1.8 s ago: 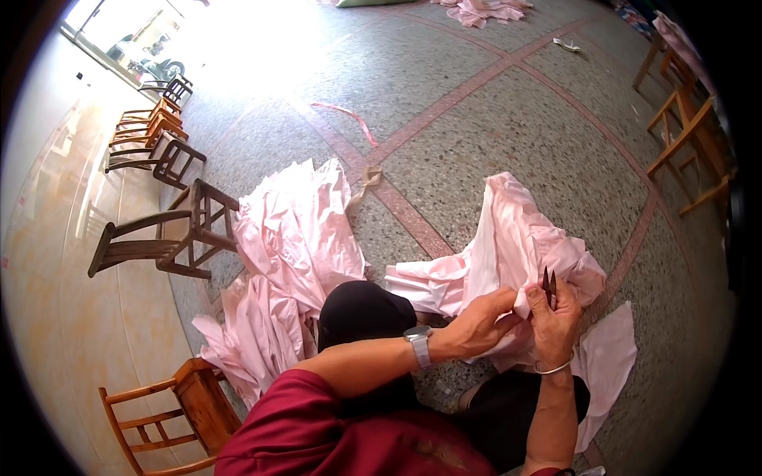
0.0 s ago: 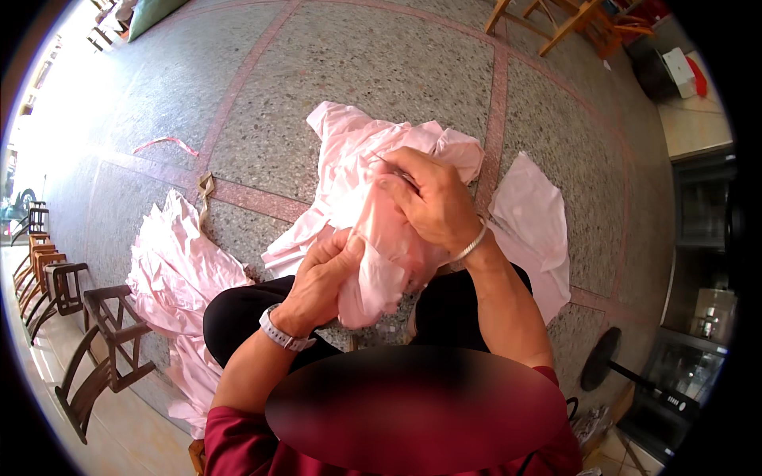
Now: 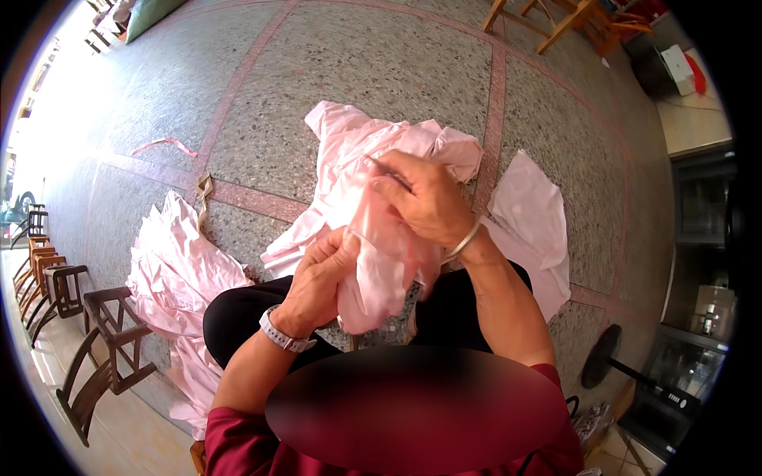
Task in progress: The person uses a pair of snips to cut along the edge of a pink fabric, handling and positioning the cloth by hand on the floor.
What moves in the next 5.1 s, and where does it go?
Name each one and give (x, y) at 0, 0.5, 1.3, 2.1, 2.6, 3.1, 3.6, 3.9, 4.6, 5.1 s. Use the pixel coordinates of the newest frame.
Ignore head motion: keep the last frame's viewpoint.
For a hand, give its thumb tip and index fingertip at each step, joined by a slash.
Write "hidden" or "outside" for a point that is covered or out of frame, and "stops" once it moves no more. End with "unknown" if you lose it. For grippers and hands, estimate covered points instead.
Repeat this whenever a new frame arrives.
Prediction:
dark metal thread snips: (393, 175) (382, 208) (392, 216) (390, 216) (406, 191) (376, 239) (376, 239) (374, 239) stops
pink fabric garment: (379, 202) (368, 187) (361, 188) (361, 190) (359, 191) (354, 187) stops
left hand: (349, 234)/(372, 241) (315, 220)/(334, 202) (359, 238)/(363, 217) (366, 243)/(374, 247) (355, 239)/(363, 240) (343, 227)/(357, 234) (341, 227)/(357, 232) (341, 227)/(357, 236) (337, 224)/(353, 235) (345, 229)/(360, 239)
right hand: (379, 180)/(382, 166) (365, 217)/(357, 213) (373, 234)/(374, 226) (371, 233)/(376, 229) (397, 200)/(385, 203) (375, 251)/(367, 257) (375, 251)/(368, 252) (373, 249)/(370, 252) (370, 249)/(365, 234) (371, 232)/(365, 251)

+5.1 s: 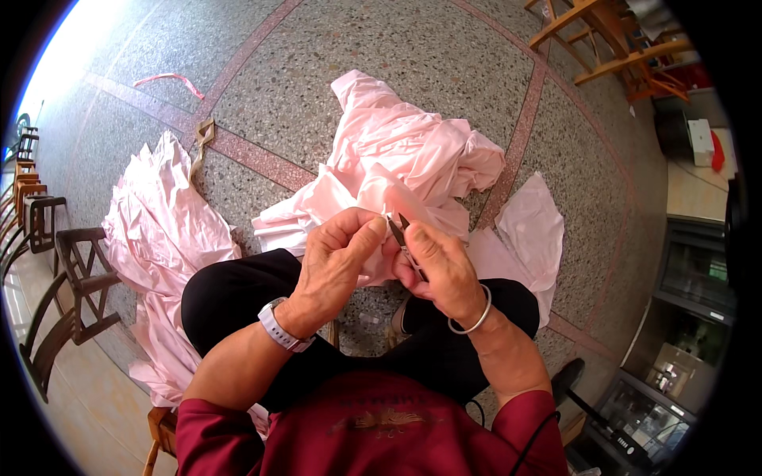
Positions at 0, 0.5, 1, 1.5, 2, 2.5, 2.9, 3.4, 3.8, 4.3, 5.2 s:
dark metal thread snips: (402, 237) (401, 243) (401, 239) (398, 233) (406, 239) (433, 222) (439, 221) (442, 251) (426, 232) (426, 219) (458, 203)
left hand: (376, 220)/(387, 234) (373, 217)/(385, 227) (375, 218)/(387, 230) (379, 223)/(391, 233) (383, 225)/(395, 237) (379, 222)/(392, 238) (399, 246)/(390, 240) (375, 233)/(370, 231) (376, 242)/(375, 234) (383, 250)/(385, 239) (383, 251)/(382, 249)
right hand: (407, 232)/(393, 250) (412, 231)/(392, 262) (412, 232)/(394, 255) (408, 235)/(395, 258) (415, 223)/(398, 253) (409, 231)/(411, 224) (413, 231)/(420, 232) (400, 259)/(400, 251) (403, 231)/(404, 229) (406, 227)/(405, 231) (431, 209)/(433, 216)

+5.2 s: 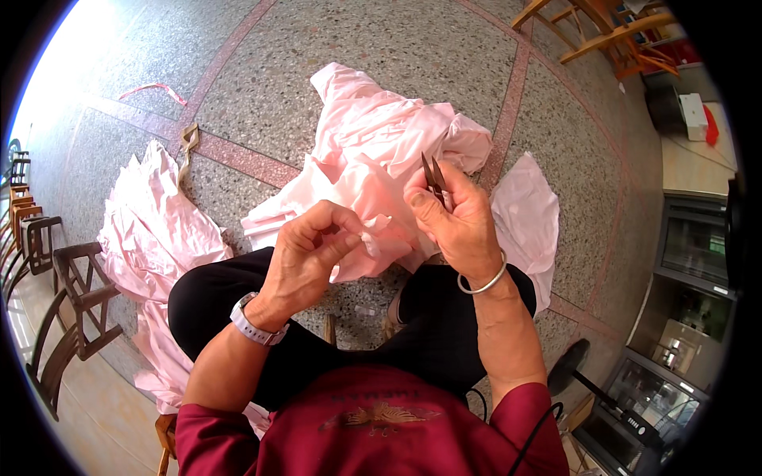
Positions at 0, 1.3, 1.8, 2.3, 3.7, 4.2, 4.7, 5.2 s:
dark metal thread snips: (437, 184) (416, 197) (396, 231) (386, 232) (409, 218) (414, 215) (381, 232) (386, 229)
left hand: (363, 240)/(361, 237) (360, 241)/(360, 236) (355, 237)/(358, 232) (359, 241)/(362, 235) (368, 249)/(369, 239) (376, 245)/(375, 242) (360, 226)/(366, 220) (361, 228)/(367, 218)
right hand: (409, 193)/(412, 200) (397, 207)/(398, 207) (402, 223)/(408, 258) (389, 228)/(399, 256) (392, 228)/(395, 224) (383, 216)/(385, 212) (382, 248)/(365, 241) (386, 241)/(368, 236)

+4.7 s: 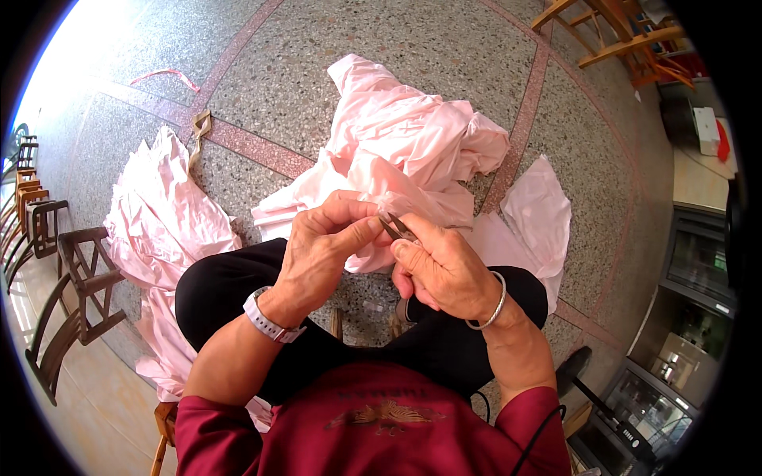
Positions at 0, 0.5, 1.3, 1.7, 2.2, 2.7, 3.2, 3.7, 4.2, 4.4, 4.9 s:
dark metal thread snips: (399, 231) (403, 228) (400, 225) (434, 209) (436, 212) (428, 228) (433, 229) (443, 224) (438, 231) stops
pink fabric garment: (391, 162) (393, 161) (391, 161) (378, 161) (362, 157) stops
left hand: (376, 223)/(382, 217) (377, 225)/(384, 216) (379, 228)/(384, 218) (389, 238)/(394, 232) (398, 242)/(399, 237) (390, 240)/(389, 226) (390, 239)/(392, 228) (400, 254)/(398, 253) (404, 257)/(403, 253) (404, 252)/(401, 248) (401, 254)/(403, 245)
right hand: (399, 247)/(381, 239) (403, 240)/(384, 234) (396, 234)/(383, 239) (419, 216)/(409, 204) (417, 228)/(414, 224) (408, 243)/(413, 236) (413, 243)/(419, 237) (425, 231)/(423, 234) (416, 253)/(423, 248) (414, 254)/(421, 247) (418, 247)/(424, 242)

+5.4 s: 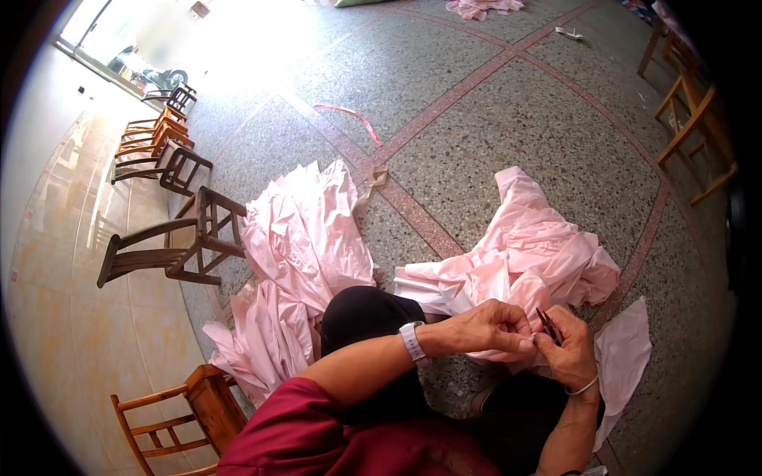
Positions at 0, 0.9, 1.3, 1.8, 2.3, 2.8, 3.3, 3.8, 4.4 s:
pink fabric garment: (525, 263) (518, 264) (533, 272) (543, 275) (521, 265) stops
left hand: (528, 348)/(523, 344) (525, 340)/(521, 339) (513, 324)/(514, 331) (516, 316)/(515, 324) (524, 322)/(521, 325) (530, 324)/(528, 324) (527, 330)/(524, 328) (529, 323)/(525, 326) (529, 320)/(525, 324)
right hand: (538, 337)/(540, 332) (534, 335)/(537, 330) (533, 323)/(537, 317) (527, 325)/(534, 320) (532, 321)/(537, 325) stops

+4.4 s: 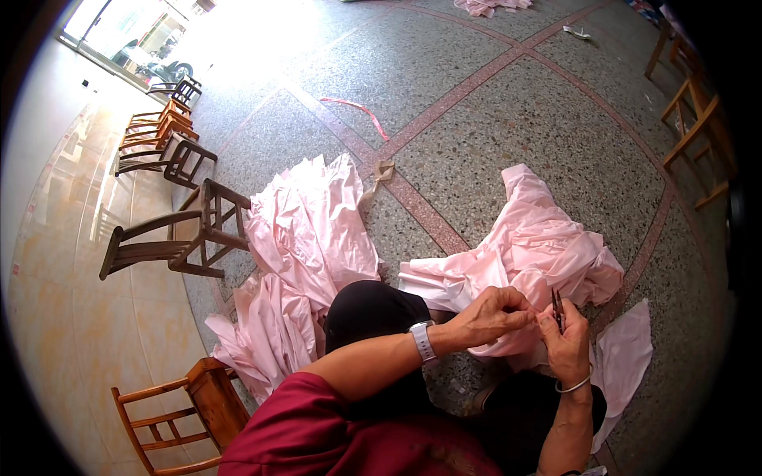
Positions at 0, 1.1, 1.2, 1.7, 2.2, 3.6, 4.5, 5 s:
dark metal thread snips: (558, 311) (570, 304) (573, 305) (547, 323) (547, 322) (548, 321) (536, 312) (533, 307)
pink fabric garment: (529, 259) (533, 257) (533, 257) (533, 257) (533, 257) (537, 259) (550, 271) (549, 271)
left hand: (534, 316)/(530, 320) (537, 306)/(535, 309) (536, 304)/(534, 309) (536, 299)/(534, 304) (534, 299)/(531, 305) (526, 297)/(526, 302) stops
right hand: (542, 314)/(546, 322) (553, 309)/(556, 317) (555, 310)/(556, 319) (566, 309)/(537, 333) (560, 311)/(537, 334) (559, 309)/(539, 331) (548, 309)/(529, 333) (543, 307)/(524, 327)

